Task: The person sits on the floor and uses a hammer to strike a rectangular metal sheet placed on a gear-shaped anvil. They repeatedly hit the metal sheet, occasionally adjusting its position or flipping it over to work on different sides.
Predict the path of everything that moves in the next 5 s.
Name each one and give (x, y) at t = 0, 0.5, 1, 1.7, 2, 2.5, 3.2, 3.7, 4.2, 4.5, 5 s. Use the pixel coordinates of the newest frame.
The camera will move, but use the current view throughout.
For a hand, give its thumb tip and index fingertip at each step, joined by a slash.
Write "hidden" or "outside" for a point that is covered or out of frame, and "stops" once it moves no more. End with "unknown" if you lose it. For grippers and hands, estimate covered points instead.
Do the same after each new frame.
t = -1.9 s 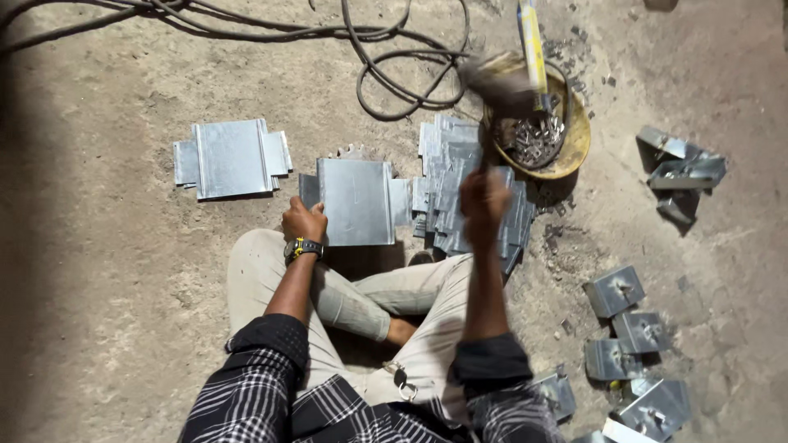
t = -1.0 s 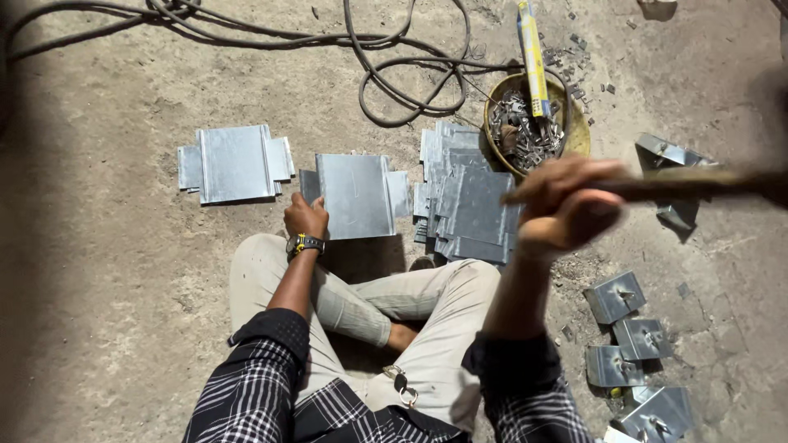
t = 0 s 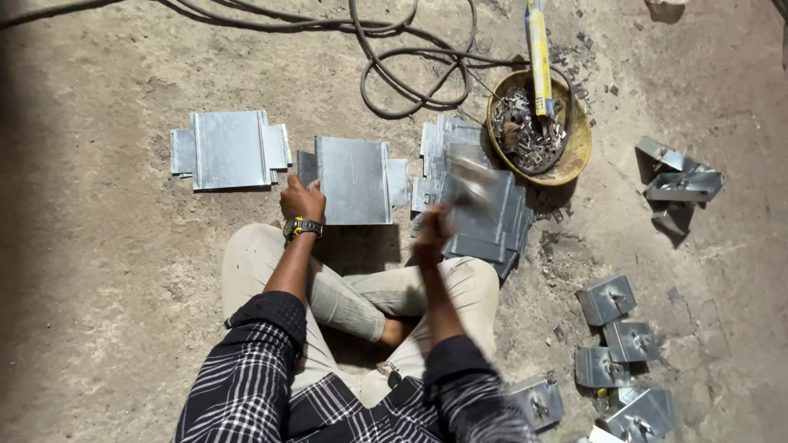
hammer with wooden handle: (468, 187) (691, 200) (437, 158) (435, 153) (692, 256) (478, 154) (491, 164) (423, 188) (408, 190) (424, 183) (434, 178)
rectangular metal sheet with side tabs: (353, 181) (348, 174) (347, 167) (348, 163) (347, 163) (347, 160) (344, 156) (339, 150) (343, 157) (344, 159) (346, 167)
left hand: (315, 181)/(300, 184) (312, 175)/(297, 178) (309, 169)/(295, 172) (309, 167)/(297, 168) (308, 163)/(296, 165) (308, 158)/(296, 161) (306, 156)/(294, 160) (303, 152)/(292, 157) (304, 157)/(292, 159) (305, 159)/(292, 162) (307, 163)/(294, 164)
right hand: (432, 213)/(429, 208) (569, 214)/(549, 197) (433, 209)/(432, 220) (439, 205)/(424, 217) (542, 242)/(523, 220) (460, 215)/(448, 230) (466, 222)/(452, 230) (422, 232)/(419, 243) (413, 228)/(411, 244) (416, 228)/(412, 233) (427, 226)/(415, 236)

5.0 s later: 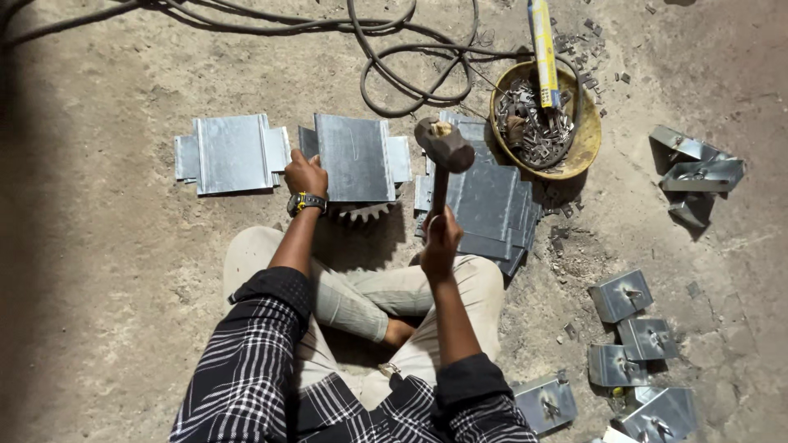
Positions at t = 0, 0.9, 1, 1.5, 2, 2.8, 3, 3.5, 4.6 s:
hammer with wooden handle: (442, 169) (407, 179) (432, 160) (416, 158) (404, 173) (441, 137) (404, 161) (412, 149) (400, 173)
rectangular metal sheet with side tabs: (353, 159) (352, 163) (355, 165) (353, 168) (356, 179) (358, 188) stops
left hand: (315, 156)/(302, 158) (315, 161)/(303, 164) (316, 163)/(305, 165) (317, 169)/(304, 171) (317, 177)/(304, 178) (319, 185)/(306, 187) stops
right hand: (434, 218)/(424, 228) (414, 212)/(410, 229) (431, 210)/(424, 226) (424, 203)/(420, 211) (414, 208)/(413, 214) (430, 190)/(424, 199) (409, 192)/(407, 199) (410, 185)/(406, 199) (412, 204)/(408, 213)

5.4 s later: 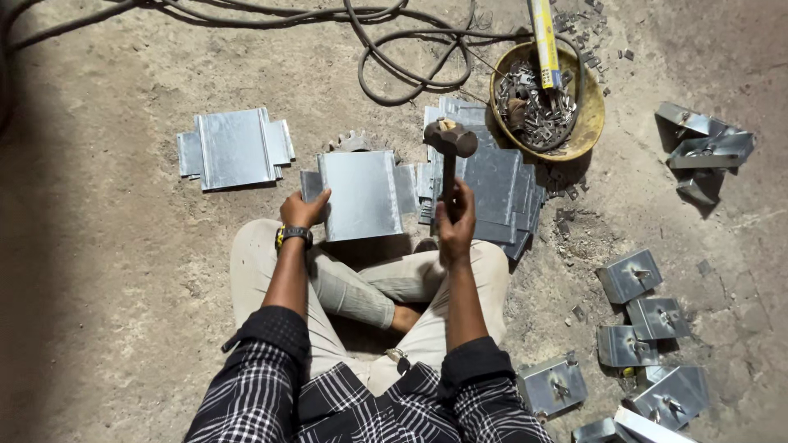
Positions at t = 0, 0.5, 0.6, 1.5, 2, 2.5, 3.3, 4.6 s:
hammer with wooden handle: (449, 160) (436, 162) (407, 170) (410, 160) (410, 164) (409, 173) (415, 186) (408, 172)
rectangular metal sheet with side tabs: (359, 194) (345, 186) (342, 183) (338, 169) (335, 156) (337, 157) (340, 168) (353, 190)
left hand: (328, 195)/(309, 198) (313, 180)/(295, 182) (310, 178)/(293, 180) (305, 162)/(289, 166) (302, 148)/(289, 146) (303, 147)/(288, 146) (308, 160)/(295, 161) (319, 188)/(310, 185)
right hand: (439, 206)/(447, 190) (427, 202)/(434, 181) (417, 202)/(418, 180) (414, 197)/(416, 173) (415, 203)/(417, 178) (419, 209)/(418, 187) (420, 217)/(424, 198) (413, 210)/(411, 192)

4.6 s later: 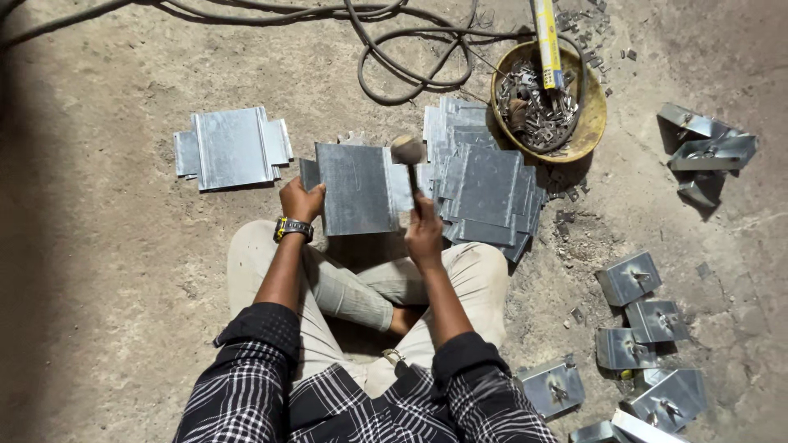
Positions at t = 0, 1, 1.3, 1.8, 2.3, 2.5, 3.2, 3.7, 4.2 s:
hammer with wooden handle: (411, 171) (461, 182) (444, 180) (505, 148) (420, 155) (487, 128) (495, 128) (465, 134) (435, 161)
rectangular metal sheet with side tabs: (356, 188) (352, 179) (352, 173) (358, 192) (355, 189) (352, 174) stops
left hand: (322, 185)/(314, 183) (306, 188)/(320, 169) (363, 201)/(356, 150) (370, 229)/(365, 169) (368, 219)/(359, 163) (366, 207)/(358, 152) (363, 202)/(359, 148) stops
right hand: (415, 209)/(414, 191) (457, 215)/(466, 200) (445, 216)/(450, 200) (479, 201)/(488, 185) (431, 197)/(430, 179) (470, 193)/(480, 171) (470, 193)/(484, 173) (460, 194)/(466, 174) (441, 213)/(442, 194)

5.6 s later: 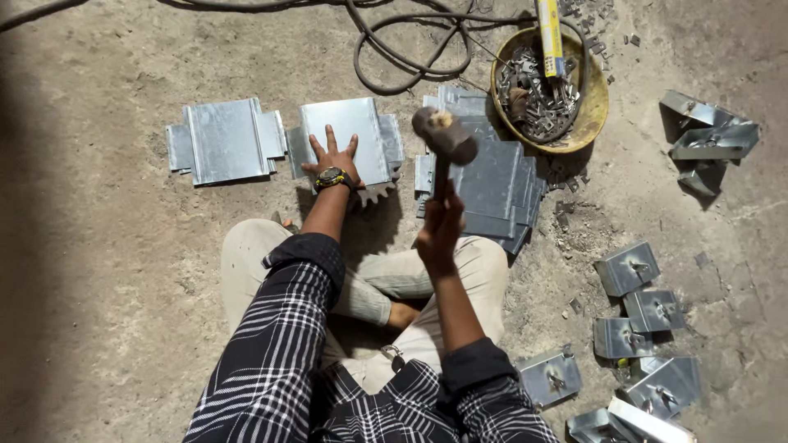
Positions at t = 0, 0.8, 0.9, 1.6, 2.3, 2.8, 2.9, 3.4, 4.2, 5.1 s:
hammer with wooden handle: (442, 161) (425, 174) (423, 196) (424, 160) (423, 137) (420, 154) (422, 151) (391, 157) (398, 171) (394, 172)
rectangular metal sheet with side tabs: (345, 145) (341, 137) (344, 146) (347, 186) (349, 188) (350, 189) (349, 191) (350, 185) (349, 183) (347, 176)
left hand: (366, 189)/(356, 134) (364, 185)/(354, 132) (365, 186)/(354, 133) (364, 232)/(360, 179) (366, 236)/(360, 181) (346, 198)/(304, 164) (334, 193)/(290, 177) (332, 188)/(283, 175) (334, 185)/(287, 171) (330, 177)/(281, 165)
right hand: (433, 207)/(443, 185) (422, 226)/(428, 207) (419, 228)/(425, 208) (434, 211)/(436, 193) (422, 194)/(428, 177) (425, 200)/(429, 181) (428, 199)/(433, 179) (405, 191)/(406, 171) (407, 204)/(410, 186) (409, 201)/(410, 181)

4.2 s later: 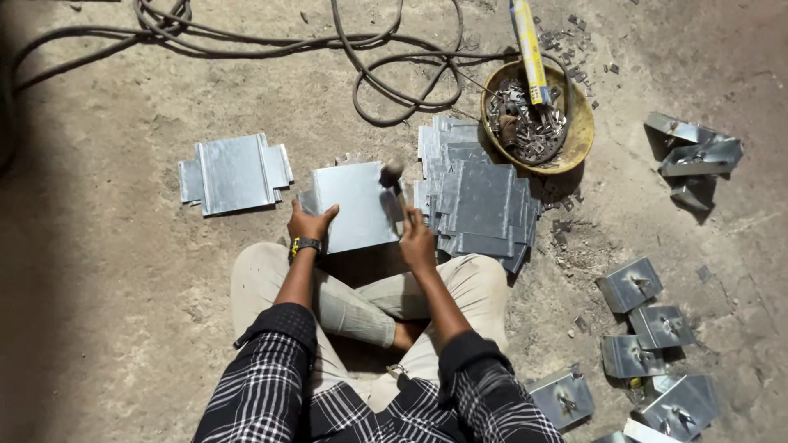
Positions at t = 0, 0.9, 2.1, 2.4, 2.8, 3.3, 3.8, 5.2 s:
hammer with wooden handle: (398, 192) (393, 193) (407, 178) (414, 168) (391, 191) (396, 171) (406, 156) (420, 179)
rectangular metal sheet with side tabs: (353, 207) (350, 201) (347, 194) (350, 199) (351, 211) (350, 207) (350, 211) (345, 186)
left hand: (339, 210)/(294, 200) (334, 203)/(288, 195) (332, 198)/(292, 199) (332, 201)/(295, 199) (333, 209)/(297, 208) (332, 210)/(299, 210) (333, 214)/(301, 212) (326, 190)/(289, 192)
right hand: (408, 222)/(410, 205) (409, 219)/(409, 200) (416, 225)/(419, 208) (423, 211)/(423, 196) (414, 211)/(412, 195) (415, 208)/(412, 192) (419, 206)/(419, 189) (423, 230)/(423, 221)

